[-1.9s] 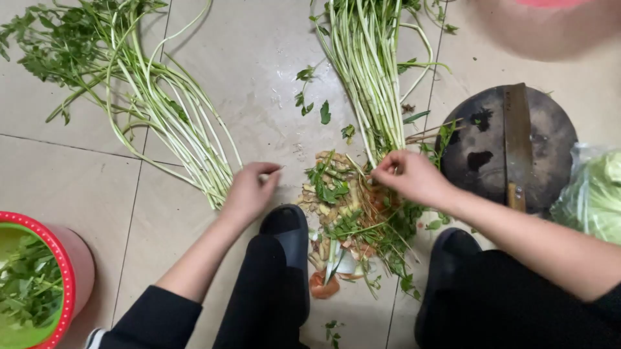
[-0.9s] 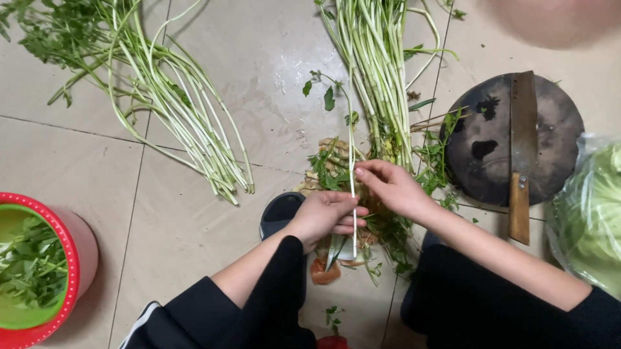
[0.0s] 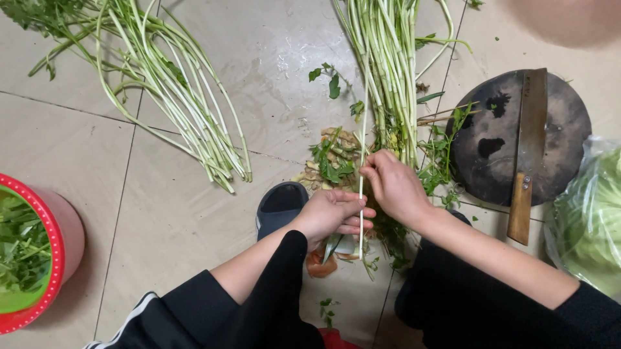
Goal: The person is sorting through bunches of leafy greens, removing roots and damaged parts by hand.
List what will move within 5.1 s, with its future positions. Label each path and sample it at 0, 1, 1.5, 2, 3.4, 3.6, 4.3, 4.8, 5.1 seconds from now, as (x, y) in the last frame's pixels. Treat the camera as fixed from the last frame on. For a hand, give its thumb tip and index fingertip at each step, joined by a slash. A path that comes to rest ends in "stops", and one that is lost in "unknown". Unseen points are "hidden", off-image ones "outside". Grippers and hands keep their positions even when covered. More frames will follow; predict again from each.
thin celery stalk: (363, 160) (319, 161) (335, 156) (330, 154) (261, 169) (274, 173) (240, 193) (191, 124) (162, 101)
left hand: (363, 202)/(363, 202) (322, 179)/(326, 178) (343, 200)/(345, 196) (325, 139)/(337, 132) (293, 151)/(297, 152) (290, 156)/(292, 162) (238, 145)/(254, 135) outside (88, 32)/(44, 15)
right hand: (361, 169)/(368, 171) (410, 268)/(399, 259) (357, 235)/(349, 239) (372, 311)/(369, 316) (355, 286)/(359, 292) (356, 286)/(358, 292) (355, 286)/(358, 291) (311, 210)/(299, 196) (205, 147)/(204, 140)

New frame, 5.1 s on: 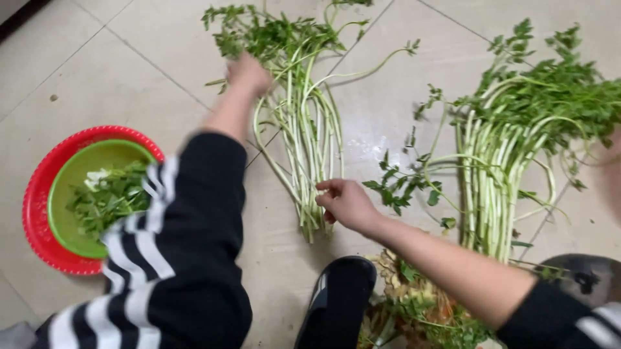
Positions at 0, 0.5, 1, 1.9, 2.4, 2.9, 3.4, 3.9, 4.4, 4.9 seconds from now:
thick forked celery stalk: hidden hidden hidden (520, 233) (508, 235) (508, 228) (507, 225) (511, 222) (519, 221) (508, 216)
left hand: (264, 77)/(243, 56) (314, 176)/(318, 168) (376, 320)/(374, 313) (467, 253)/(454, 250) (476, 315)/(462, 313) (453, 329)/(451, 319) (444, 322)/(451, 318) (451, 327)/(465, 327) (464, 326)/(483, 325) (460, 324)/(446, 306)
right hand: (321, 199)/(318, 192) (379, 265)/(377, 267) (516, 277)/(513, 272) (522, 263)/(513, 269) (507, 271)/(493, 283) (469, 299)/(463, 302) (490, 289)/(475, 279) (492, 279)/(476, 277) (482, 282)/(469, 291) (469, 305)/(458, 307)

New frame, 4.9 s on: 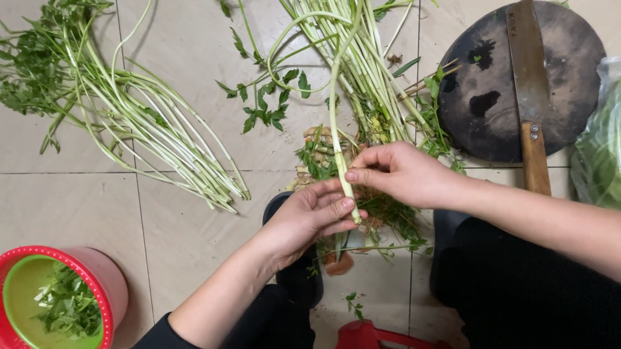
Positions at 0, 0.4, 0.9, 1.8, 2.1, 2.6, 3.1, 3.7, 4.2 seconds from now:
thick forked celery stalk: (336, 68) (330, 74) (316, 66) (321, 88) (329, 87) (343, 113) (349, 114) (344, 121) (350, 122)
left hand: (349, 202)/(351, 186) (345, 198)/(338, 168) (347, 202)/(337, 174) (346, 199)/(345, 188) (355, 205)/(351, 194) (372, 247)/(367, 231) (368, 247)/(363, 234) (367, 247)/(359, 233) (364, 248)/(354, 238)
right hand: (352, 177)/(350, 184) (356, 196)/(360, 210) (358, 215)/(352, 227) (381, 200)/(357, 182) (373, 178)/(359, 166) (345, 102)/(330, 108) (361, 115)/(363, 131) (378, 218)/(394, 213) (368, 209)/(380, 203)

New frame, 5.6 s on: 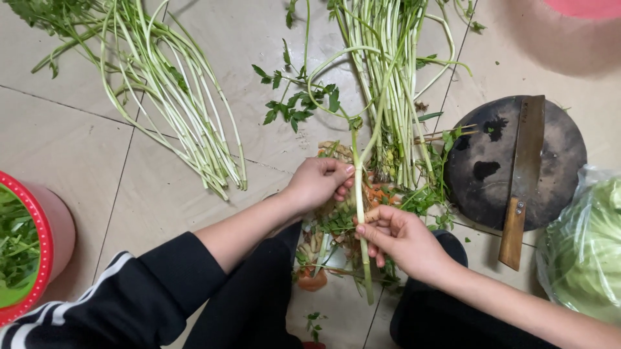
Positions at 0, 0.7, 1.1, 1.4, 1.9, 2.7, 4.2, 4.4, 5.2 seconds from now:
thick forked celery stalk: (359, 165) (385, 135) (474, 87) (480, 78) (493, 76) (525, 75) hidden hidden (514, 94)
long curved celery stem with leafy tip: hidden hidden hidden hidden hidden (331, 44) (329, 9) outside (253, 22)
left hand: (350, 168)/(352, 175) (327, 156)/(336, 136) (313, 116)/(322, 95) (322, 94)/(338, 75) (328, 80)/(343, 73) (321, 27)/(325, 30) (311, 10)/(319, 6) (286, 0)/outside (447, 60)/(465, 109)
right hand: (362, 230)/(359, 229) (431, 198)/(416, 194) (572, 157)/(541, 141) (584, 150)/(553, 129) (608, 143)/(572, 117) outside unknown

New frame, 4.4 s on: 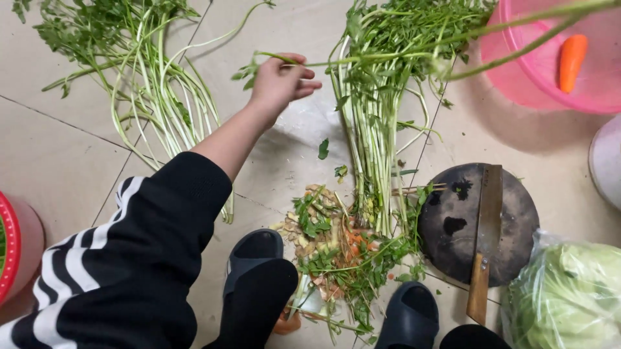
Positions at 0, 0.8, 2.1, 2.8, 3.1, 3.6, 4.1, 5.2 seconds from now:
thick forked celery stalk: hidden (468, 168) (320, 179) (333, 199) (334, 198) (335, 206) (333, 202) (323, 203)
long curved celery stem with leafy tip: (310, 65) (271, 86) stops
left hand: (298, 70)/(302, 62) (419, 136)/(433, 175) (331, 164)/(342, 158) (352, 201)/(355, 187) (352, 205)/(357, 172) (347, 219)/(352, 178) (351, 207)/(353, 172) (341, 215)/(332, 165)

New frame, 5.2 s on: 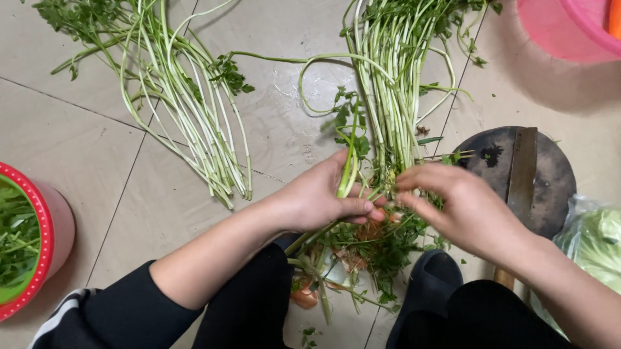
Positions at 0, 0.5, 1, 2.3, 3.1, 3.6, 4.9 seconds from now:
thick forked celery stalk: (345, 189) (344, 189) (344, 189) (349, 167) (118, 15) (180, 80) (180, 80)
left hand: (367, 204)/(354, 146) (357, 198)/(342, 153) (359, 201)/(364, 158) (340, 185)/(371, 115) outside (218, 139)/(202, 128) (265, 161)/(273, 153)
right hand: (404, 208)/(398, 191) (392, 210)/(379, 197) (375, 214)/(366, 204) (367, 296)/(343, 242) (255, 207)/(252, 197) (251, 190)/(253, 185) (429, 149)/(431, 144)

